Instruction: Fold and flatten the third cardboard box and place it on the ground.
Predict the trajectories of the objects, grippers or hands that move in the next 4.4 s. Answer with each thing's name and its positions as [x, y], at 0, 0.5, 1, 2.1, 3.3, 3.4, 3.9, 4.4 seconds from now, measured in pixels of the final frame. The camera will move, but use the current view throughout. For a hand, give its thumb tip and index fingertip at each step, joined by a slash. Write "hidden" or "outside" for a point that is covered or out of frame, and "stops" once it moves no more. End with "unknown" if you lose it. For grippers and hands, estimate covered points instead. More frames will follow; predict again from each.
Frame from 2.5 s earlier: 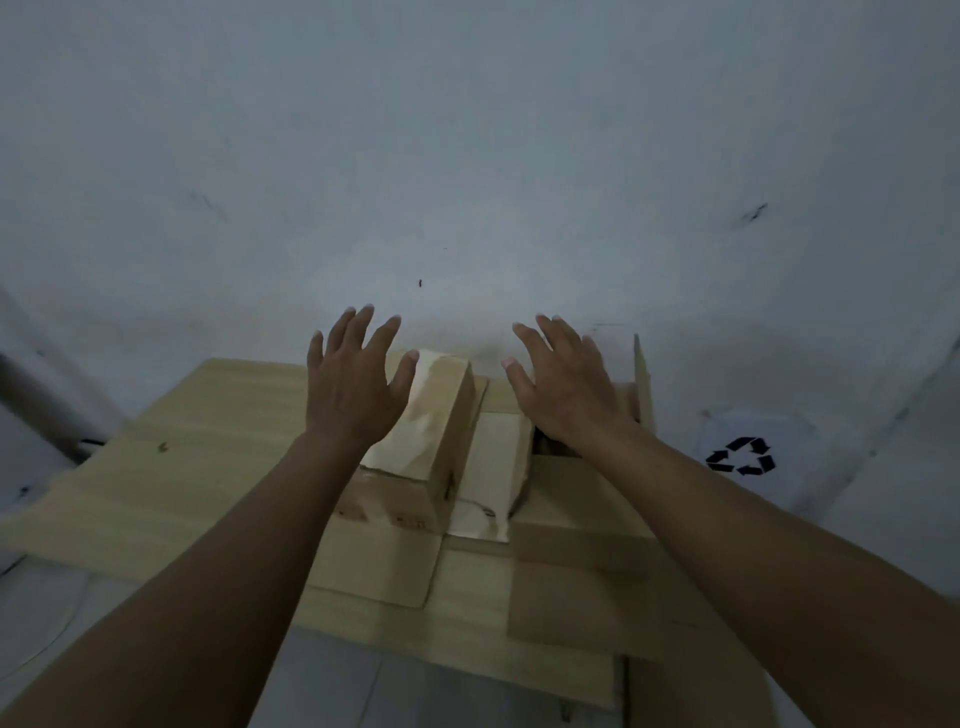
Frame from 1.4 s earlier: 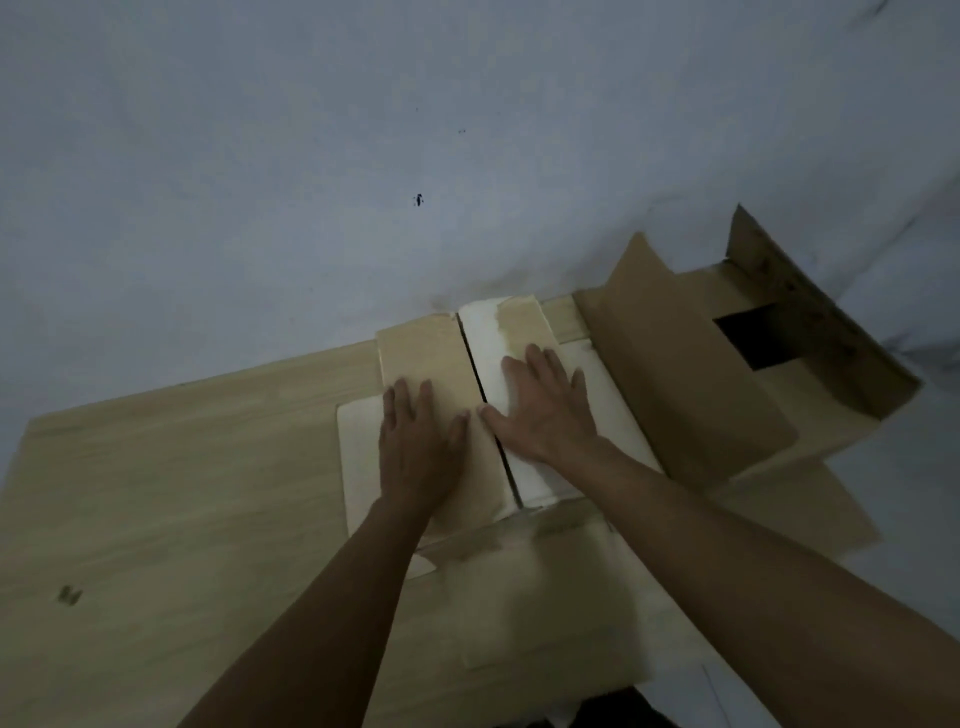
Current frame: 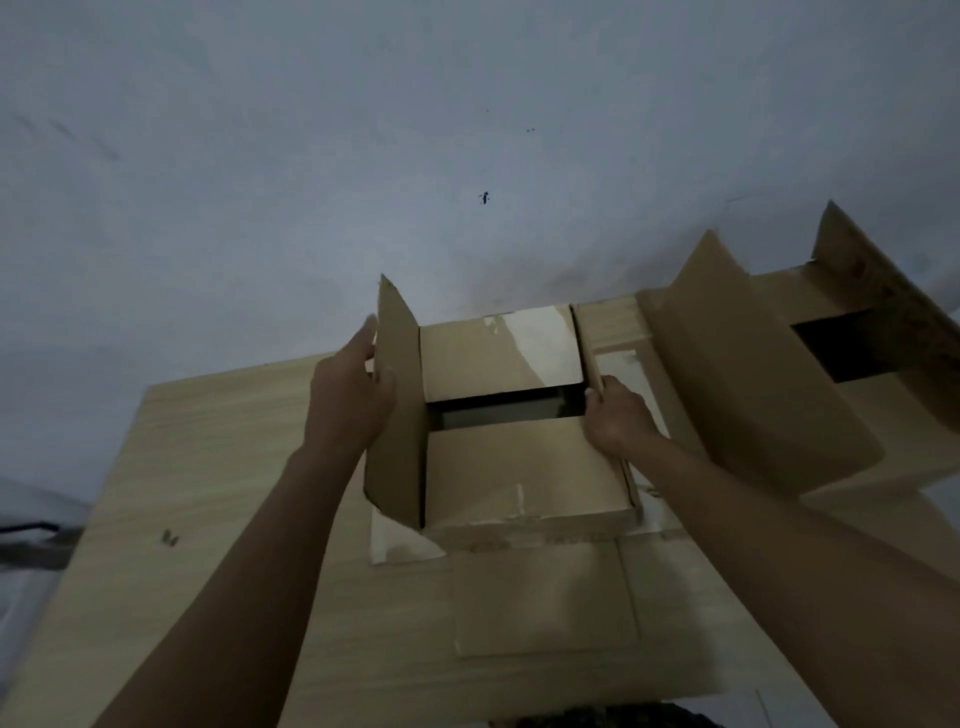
brown PICO cardboard box with torn white patches: [507, 428] [515, 437] [506, 431] [506, 436] [511, 446] [514, 444] [499, 476] [502, 490]
left hand: [382, 369]/[373, 320] [428, 410]/[421, 437] [446, 400]/[413, 386] [463, 282]/[455, 239] [408, 354]/[374, 341] [401, 370]/[357, 365] [385, 400]/[373, 417] [500, 417]/[524, 422]
right hand: [590, 384]/[599, 383] [591, 386]/[596, 390] [556, 392]/[558, 374] [453, 528]/[502, 539] [625, 424]/[651, 419] [629, 416]/[655, 413] [635, 381]/[647, 385] [534, 329]/[535, 340]

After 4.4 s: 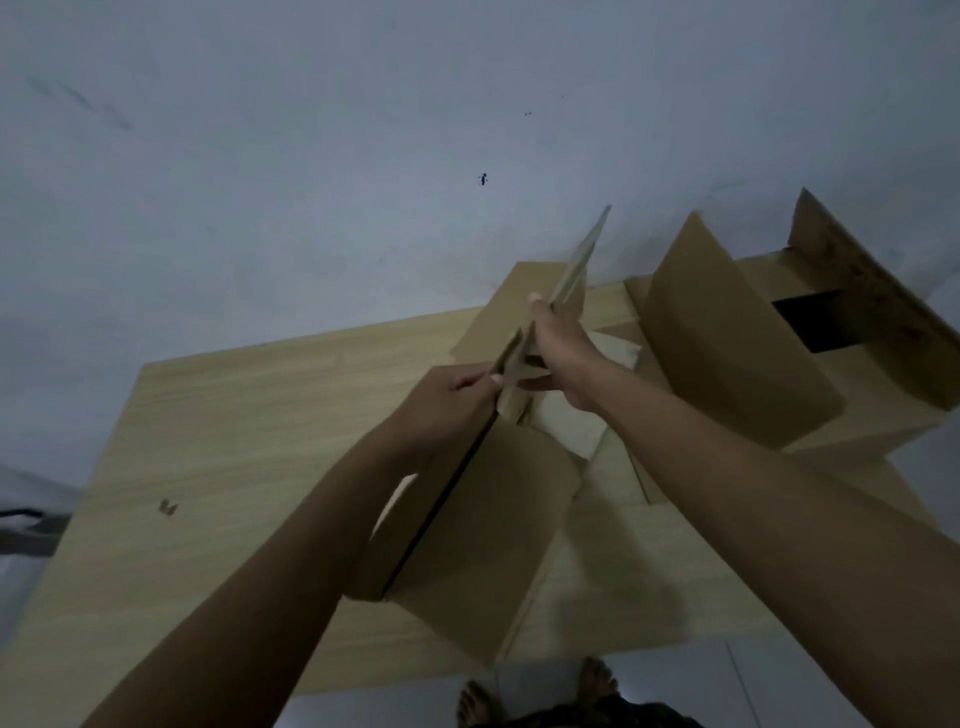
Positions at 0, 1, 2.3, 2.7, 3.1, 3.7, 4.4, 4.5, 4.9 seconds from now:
brown PICO cardboard box with torn white patches: [498, 450] [419, 411] [474, 467] [460, 460] [439, 461] [549, 488] outside outside outside
left hand: [499, 370]/[521, 377] [390, 421]/[417, 471] [400, 444]/[357, 459] [390, 416]/[385, 445] [392, 402]/[388, 423] [442, 316]/[432, 339] outside outside outside
right hand: [531, 294]/[531, 310] [511, 317]/[496, 328] [573, 441]/[625, 466] [583, 424]/[616, 451] [552, 414]/[564, 423] [704, 317]/[714, 326] outside outside outside

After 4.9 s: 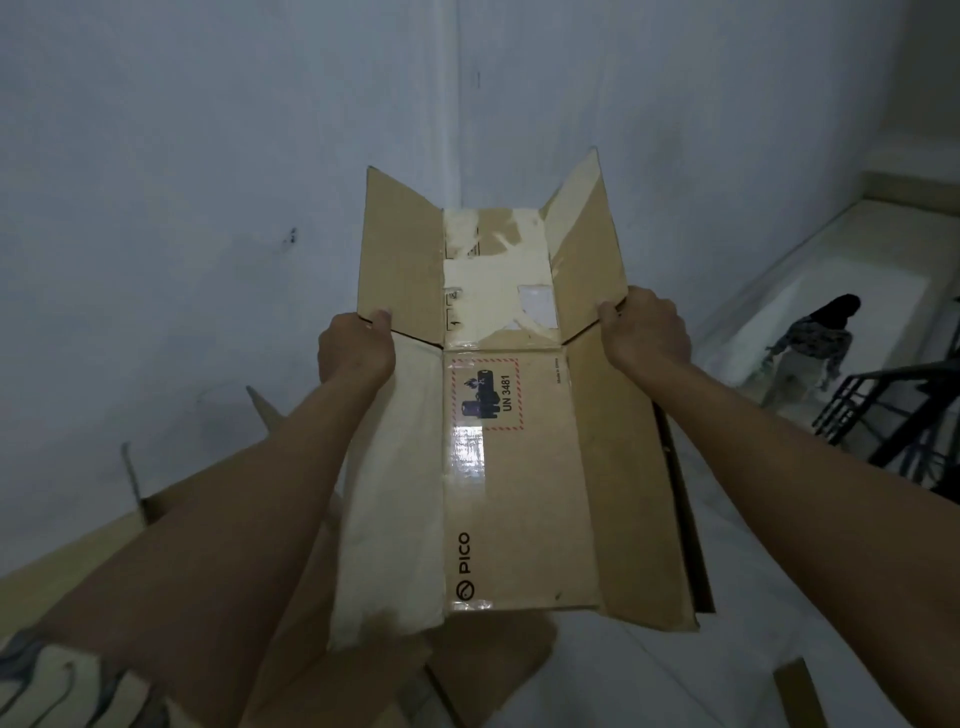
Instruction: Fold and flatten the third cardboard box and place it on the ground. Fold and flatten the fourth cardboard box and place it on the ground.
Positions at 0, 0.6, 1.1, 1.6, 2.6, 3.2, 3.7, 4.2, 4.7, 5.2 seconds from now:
brown PICO cardboard box with torn white patches: [506, 405] [546, 390] [509, 489] [489, 571] [472, 600] stops
plain brown cardboard box with printed inner flaps: [307, 615] [307, 615] [307, 615] [307, 615] [307, 615] [307, 615] [307, 615] [307, 615] [267, 565] [268, 562]
left hand: [380, 306]/[375, 336] [437, 374]/[432, 399] [441, 485]/[440, 502] [431, 571]/[427, 585] [440, 596]/[419, 591] [454, 545]/[434, 537] [434, 404]/[403, 392] [281, 408]/[223, 389] [188, 493]/[117, 489] [167, 521]/[125, 507]
right hand: [606, 296]/[611, 320] [561, 330]/[565, 344] [522, 438]/[527, 448] [498, 520]/[502, 525] [477, 565]/[476, 546] [480, 533]/[474, 513] [465, 391]/[452, 372] [344, 382]/[331, 345] [252, 451]/[259, 411] [305, 465]/[292, 420]

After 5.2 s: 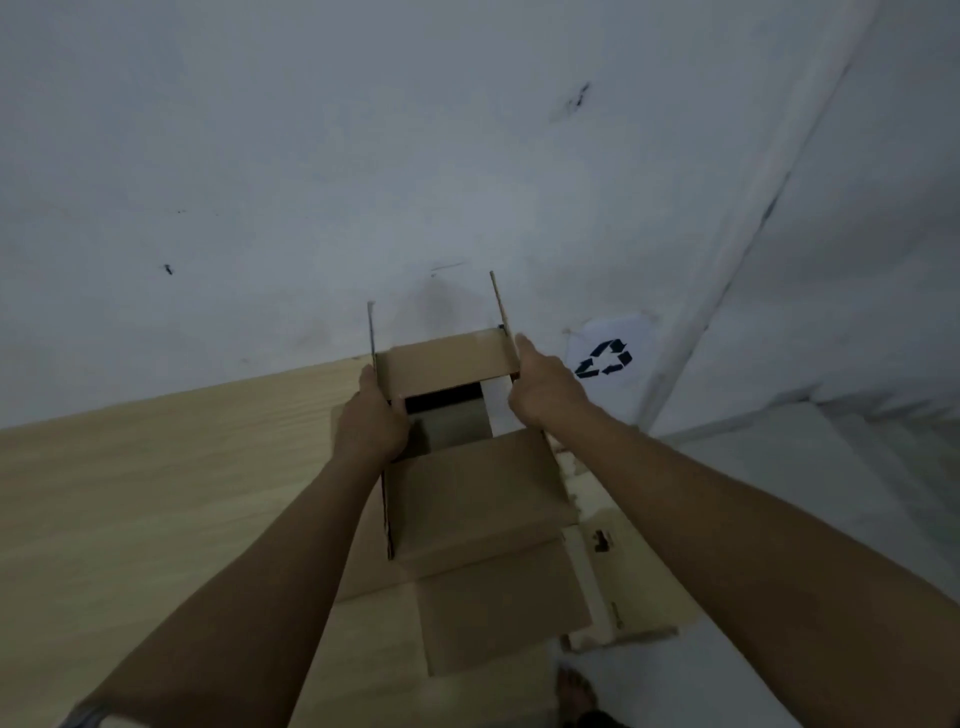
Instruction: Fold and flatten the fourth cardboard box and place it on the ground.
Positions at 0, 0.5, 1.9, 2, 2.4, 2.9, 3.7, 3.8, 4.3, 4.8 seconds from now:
plain brown cardboard box with printed inner flaps: [462, 458] [456, 457] [443, 478] [445, 477] [444, 486] [446, 482] [440, 485] [445, 480] [451, 489] [447, 474]
left hand: [396, 396]/[366, 368] [353, 407]/[345, 394] [380, 444]/[362, 445] [384, 442]/[352, 429] [410, 435]/[418, 399] [423, 382]/[413, 327] [378, 372]/[360, 350] [360, 388]/[331, 366] [336, 427]/[320, 450] [382, 416]/[406, 439]
right hand: [526, 388]/[523, 332] [528, 383]/[594, 358] [428, 428]/[461, 448] [427, 438]/[465, 455] [403, 549]/[452, 542] [414, 550]/[481, 567] [508, 447]/[518, 446] [539, 433]/[559, 424] [566, 412]/[571, 422] [494, 353]/[480, 355]

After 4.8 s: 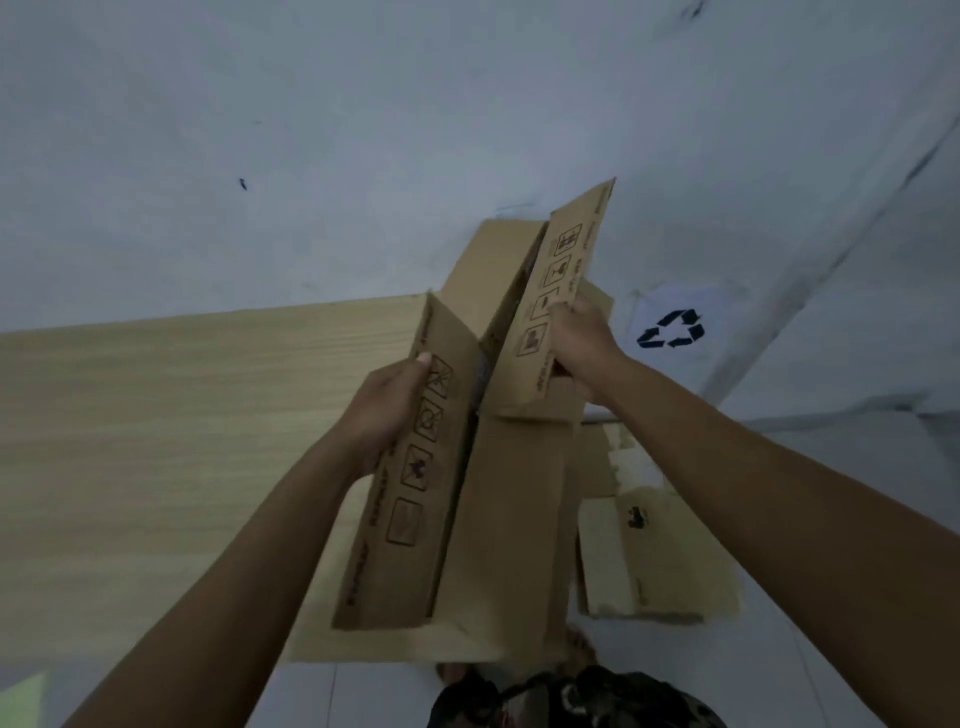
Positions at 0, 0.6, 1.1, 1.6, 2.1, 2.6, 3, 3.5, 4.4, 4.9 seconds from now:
plain brown cardboard box with printed inner flaps: [487, 420] [457, 412] [377, 385] [408, 432] [415, 450] [422, 444] [418, 449] [412, 450] [750, 473] [807, 501]
left hand: [429, 351]/[450, 378] [437, 372]/[444, 357] [286, 396]/[306, 431] [330, 415]/[319, 441] [353, 432]/[316, 436] [359, 369]/[332, 403] [351, 369]/[347, 396] [362, 365]/[359, 388] [664, 370]/[635, 393] [711, 431]/[693, 461]
right hand: [554, 303]/[538, 304] [485, 316]/[463, 303] [441, 260]/[420, 248] [512, 351]/[506, 341] [501, 372]/[523, 418] [471, 370]/[542, 401] [488, 396]/[534, 406] [483, 385]/[491, 389] [866, 393]/[883, 388] [876, 423]/[890, 436]

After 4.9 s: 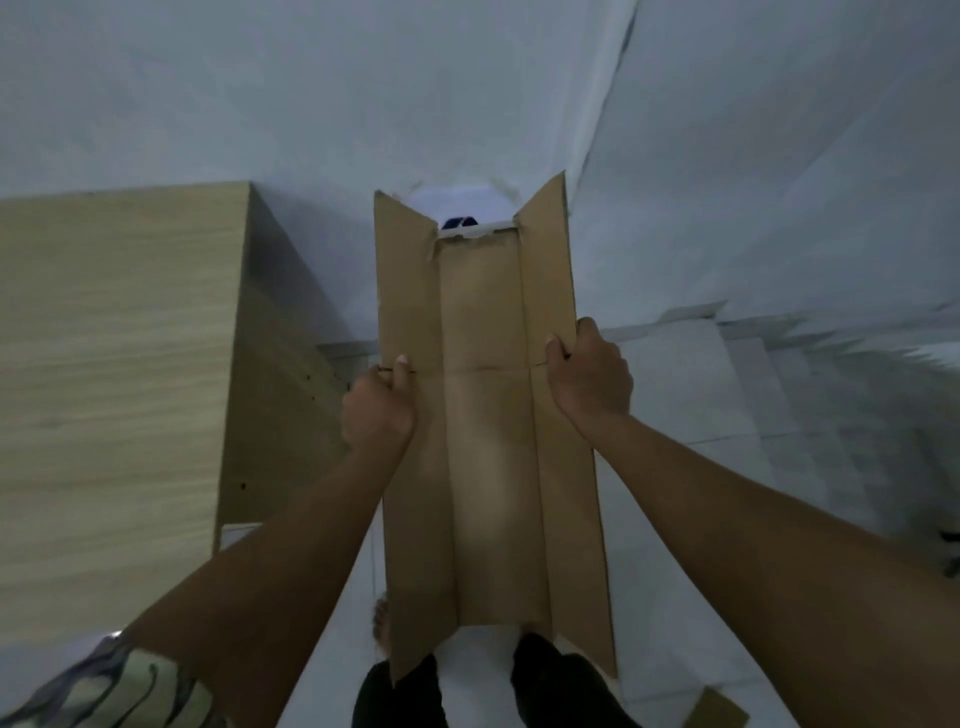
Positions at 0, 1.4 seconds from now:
plain brown cardboard box with printed inner flaps: [490, 420] [464, 447]
left hand: [399, 351]/[397, 385] [413, 410]/[397, 414]
right hand: [557, 334]/[573, 347] [499, 395]/[513, 394]

